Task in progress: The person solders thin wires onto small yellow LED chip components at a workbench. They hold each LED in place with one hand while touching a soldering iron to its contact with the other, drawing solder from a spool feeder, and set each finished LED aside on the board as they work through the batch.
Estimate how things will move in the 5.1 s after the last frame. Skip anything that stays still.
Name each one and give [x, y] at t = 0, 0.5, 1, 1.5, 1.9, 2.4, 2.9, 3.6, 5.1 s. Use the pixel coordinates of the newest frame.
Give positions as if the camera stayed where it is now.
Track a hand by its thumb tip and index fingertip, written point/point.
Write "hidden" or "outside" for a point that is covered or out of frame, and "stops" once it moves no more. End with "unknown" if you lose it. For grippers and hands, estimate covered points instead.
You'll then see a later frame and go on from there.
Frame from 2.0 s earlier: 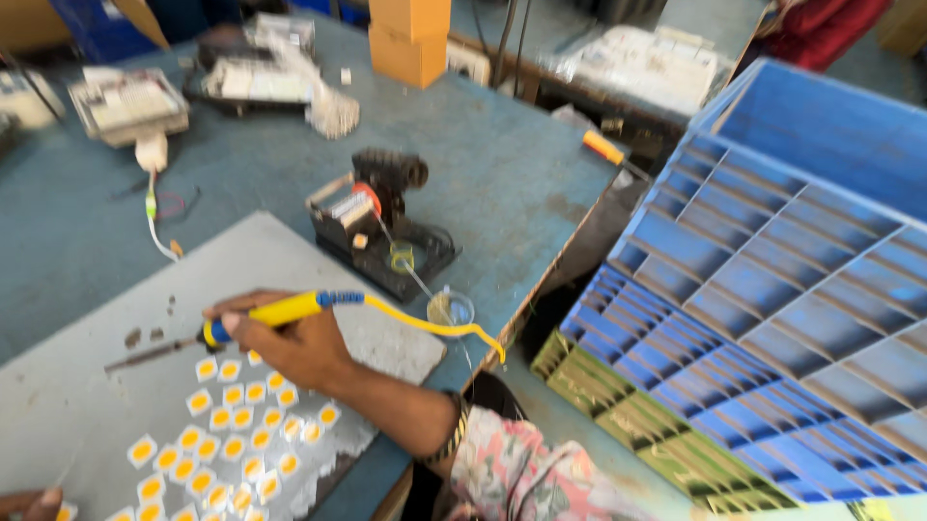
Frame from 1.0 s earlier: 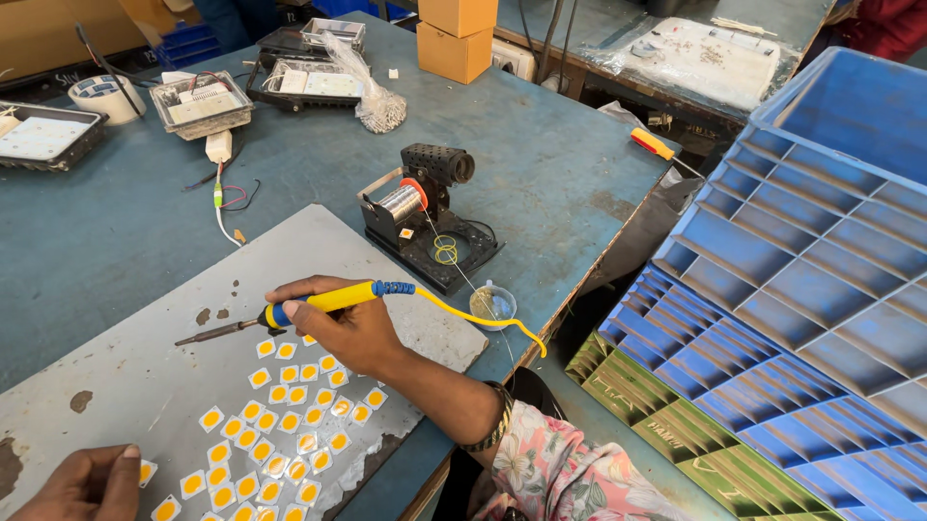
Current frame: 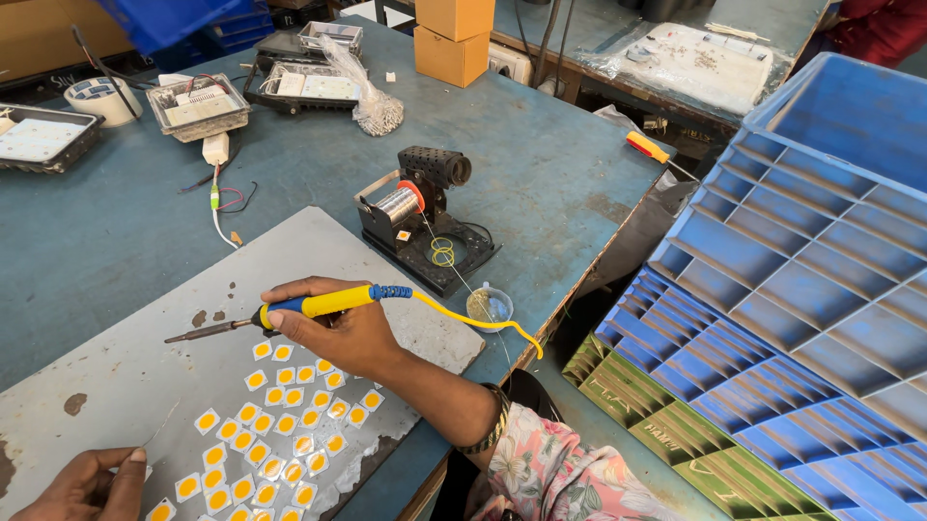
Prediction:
left hand: [141, 423]/[126, 435] [147, 438]/[134, 445] [149, 446]/[138, 447] [151, 444]/[142, 448] [153, 448]/[142, 451] [151, 450]/[145, 446] [146, 455]/[145, 444] [146, 435]/[139, 434] [137, 439]/[143, 419]

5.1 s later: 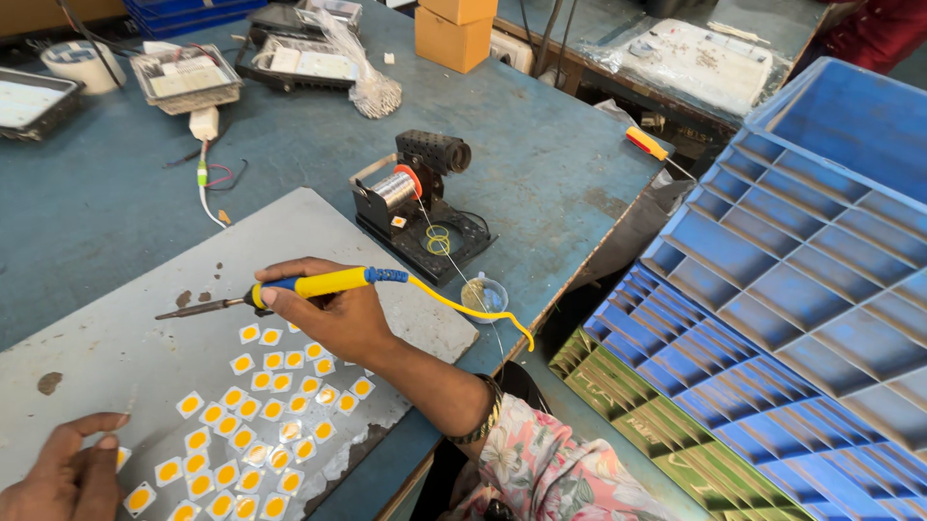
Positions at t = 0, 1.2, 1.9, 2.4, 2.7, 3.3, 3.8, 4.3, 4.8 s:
short piece of solder wire: [129, 405] [142, 419] [142, 424] [116, 432] [108, 430] [100, 406] [103, 406] [116, 399] [117, 397]
left hand: [116, 421]/[122, 400] [126, 424]/[118, 417] [142, 415]/[116, 452] [126, 402]/[105, 441] [121, 402]/[106, 431] [95, 408]/[105, 408] [97, 405]/[106, 409] [105, 408]/[110, 413] [108, 403]/[108, 409]

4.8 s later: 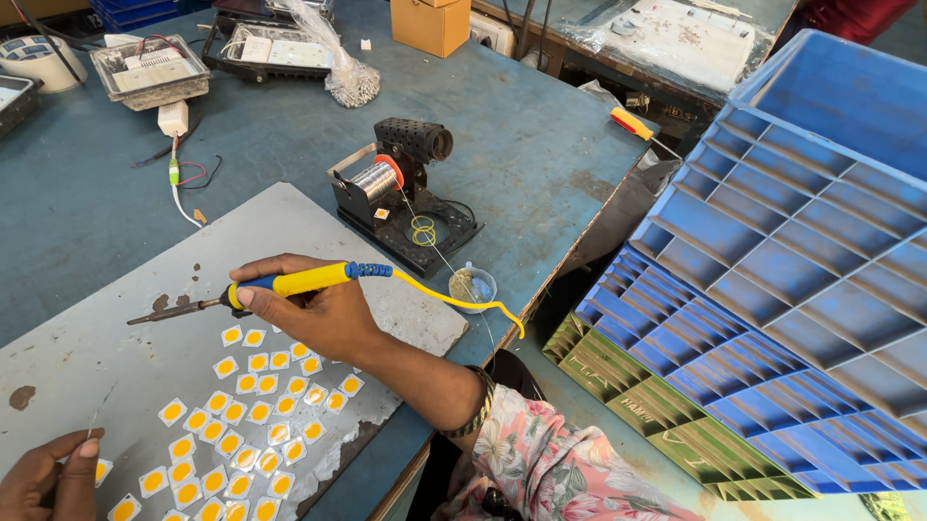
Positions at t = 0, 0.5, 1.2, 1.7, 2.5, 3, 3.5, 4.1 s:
short piece of solder wire: [100, 407] [101, 407] [102, 407] [102, 412] [104, 411] [112, 408] [128, 409] [137, 419]
left hand: [90, 413]/[91, 419] [94, 417]/[94, 417] [96, 418]/[94, 418] [97, 419]/[94, 418] [97, 418]/[93, 416] [104, 415]/[98, 415] [114, 439]/[107, 424] [117, 449]/[112, 442]
right hand: [244, 301]/[237, 278] [242, 301]/[236, 278] [244, 299]/[237, 276] [244, 299]/[237, 275] [243, 300]/[238, 276] [246, 297]/[239, 275] [254, 287]/[246, 268] [257, 286]/[248, 266]

